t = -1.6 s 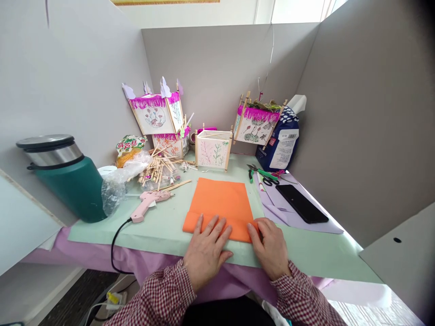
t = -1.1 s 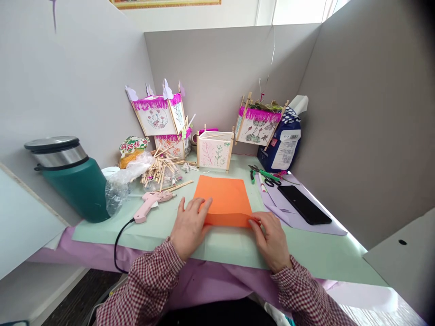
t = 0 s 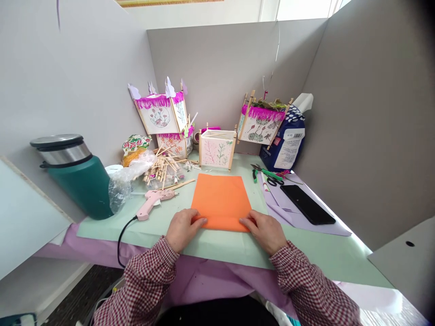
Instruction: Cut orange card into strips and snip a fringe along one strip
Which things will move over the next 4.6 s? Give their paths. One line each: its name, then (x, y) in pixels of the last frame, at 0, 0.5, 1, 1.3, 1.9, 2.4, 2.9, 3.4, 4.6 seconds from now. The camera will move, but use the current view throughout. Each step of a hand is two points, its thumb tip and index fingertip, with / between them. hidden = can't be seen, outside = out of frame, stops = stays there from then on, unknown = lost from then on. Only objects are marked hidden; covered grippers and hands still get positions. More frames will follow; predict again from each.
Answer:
orange card sheet: (221, 201) (221, 201) (220, 199) (220, 200) (222, 200) (221, 201) (221, 201) (222, 200) (232, 242)
left hand: (204, 219)/(199, 224) (205, 220)/(199, 220) (235, 239)/(236, 223) (246, 253)/(240, 226) (242, 249)/(247, 226) (233, 253)/(230, 225) (215, 251)/(203, 223) (215, 235)/(216, 220) (207, 183)/(208, 180)
right hand: (243, 218)/(248, 225) (240, 218)/(247, 220) (240, 219)/(247, 221) (241, 219)/(247, 221) (219, 252)/(225, 222) (229, 253)/(237, 224) (229, 250)/(242, 223) (222, 243)/(230, 220) (250, 185)/(247, 188)

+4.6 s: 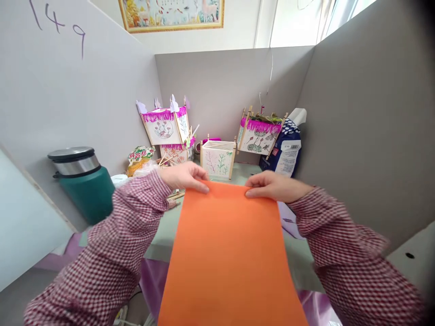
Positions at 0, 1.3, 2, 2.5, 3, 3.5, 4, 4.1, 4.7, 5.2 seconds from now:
orange card sheet: (232, 252) (226, 265) (240, 271) (205, 178) (219, 211) (220, 216) (220, 215) stops
left hand: (209, 193)/(209, 190) (207, 224)/(207, 224) (216, 234)/(213, 229) (212, 207)/(210, 210) (246, 253)/(241, 263) (212, 244)/(214, 246) (209, 233)/(209, 234) (209, 232)/(210, 233) (212, 227)/(207, 228) (212, 229)/(207, 226)
right hand: (249, 196)/(246, 198) (239, 225)/(234, 220) (240, 227)/(236, 215) (226, 241)/(230, 218) (246, 230)/(244, 229) (245, 248)/(238, 247) (241, 236)/(249, 242) (240, 235)/(249, 241) (238, 233)/(245, 234) (242, 234)/(245, 231)

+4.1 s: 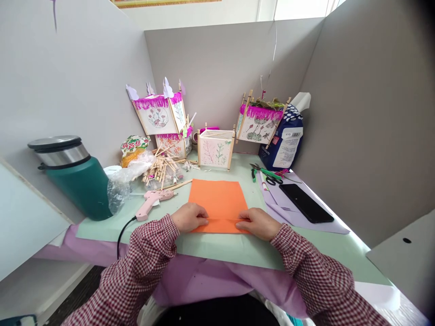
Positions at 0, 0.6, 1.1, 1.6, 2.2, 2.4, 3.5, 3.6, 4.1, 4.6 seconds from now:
left hand: (207, 222)/(208, 223) (210, 217)/(205, 218) (210, 219)/(205, 216) (209, 216)/(207, 218) (243, 252)/(234, 223) (238, 252)/(230, 222) (212, 244)/(212, 222) (208, 240)/(208, 220) (203, 223)/(212, 216) (209, 222)/(212, 211)
right hand: (238, 224)/(247, 229) (236, 222)/(243, 223) (239, 223)/(243, 220) (242, 222)/(236, 220) (241, 237)/(235, 225) (241, 237)/(235, 225) (226, 253)/(243, 223) (232, 252)/(247, 224) (239, 229)/(235, 218) (236, 223)/(233, 215)

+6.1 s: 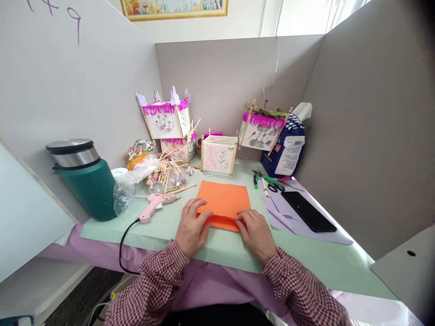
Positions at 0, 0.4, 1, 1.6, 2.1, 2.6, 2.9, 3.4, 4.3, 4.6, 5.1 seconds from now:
orange card sheet: (224, 204) (224, 204) (225, 203) (232, 220) (228, 254) (231, 261) (231, 261) (235, 267) (244, 253) stops
left hand: (207, 221)/(213, 215) (214, 225)/(215, 221) (207, 221)/(213, 206) (205, 212)/(205, 211) (204, 207)/(206, 206) (204, 217)/(209, 218) (204, 223)/(205, 226) (223, 225)/(219, 216) (226, 223)/(219, 232) (235, 218)/(232, 228) (240, 222)/(226, 229)
right hand: (240, 220)/(239, 223) (239, 220)/(239, 222) (238, 220)/(239, 223) (263, 222)/(269, 230) (243, 213)/(246, 214) (249, 218)/(246, 221) (248, 230)/(245, 222) (247, 221)/(248, 219) (255, 210)/(255, 213) (250, 211)/(253, 217) (258, 199)/(265, 212)

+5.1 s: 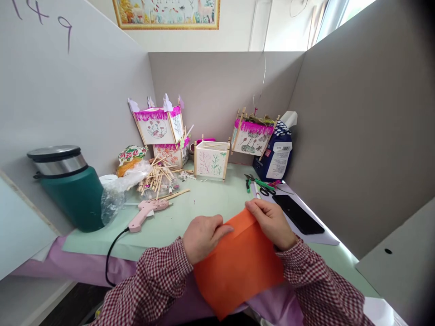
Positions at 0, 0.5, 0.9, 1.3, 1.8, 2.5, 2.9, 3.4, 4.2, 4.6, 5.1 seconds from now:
orange card sheet: (238, 261) (241, 245) (228, 260) (225, 267) (225, 274) (220, 278) (224, 278) (226, 277) (225, 279) (218, 260) (219, 253)
left hand: (231, 227)/(218, 236) (205, 221)/(198, 227) (208, 220)/(202, 223) (219, 232)/(223, 217) (219, 225)/(225, 227) (218, 225)/(229, 227) (220, 228)/(223, 235) (217, 233)/(226, 233) (220, 233)/(224, 237) (193, 217)/(196, 220) (181, 209)/(183, 210)
right hand: (248, 204)/(255, 217) (269, 199)/(266, 207) (259, 221)/(255, 215) (239, 222)/(235, 226) (235, 227)/(232, 231) (232, 232)/(226, 234) (233, 231)/(231, 238) (232, 238)/(230, 244) (229, 235)/(229, 243) (256, 234)/(257, 243) (264, 219)/(264, 227)

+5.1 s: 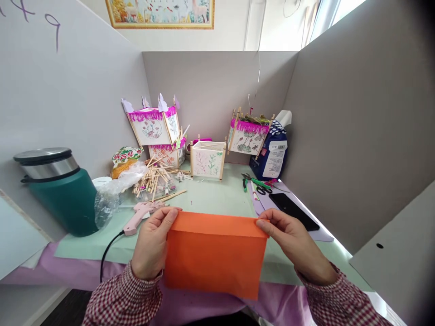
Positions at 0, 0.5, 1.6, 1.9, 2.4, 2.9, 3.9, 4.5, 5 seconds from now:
orange card sheet: (215, 254) (237, 255) (218, 194) (223, 209) (226, 210) (232, 212) (236, 269) (228, 187) (219, 225)
left hand: (176, 211)/(179, 212) (222, 228)/(225, 237) (202, 210)/(206, 217) (198, 210)/(195, 229) (211, 220)/(202, 211) (222, 220)/(221, 222) (226, 212)/(220, 214) (217, 176)/(207, 175) (202, 251)/(206, 236)
right hand: (259, 219)/(260, 226) (247, 204)/(241, 202) (251, 218)/(253, 227) (255, 217)/(257, 227) (259, 215)/(262, 223) (248, 224)/(256, 211) (239, 211)/(247, 220) (249, 171)/(255, 175) (242, 254)/(241, 248)

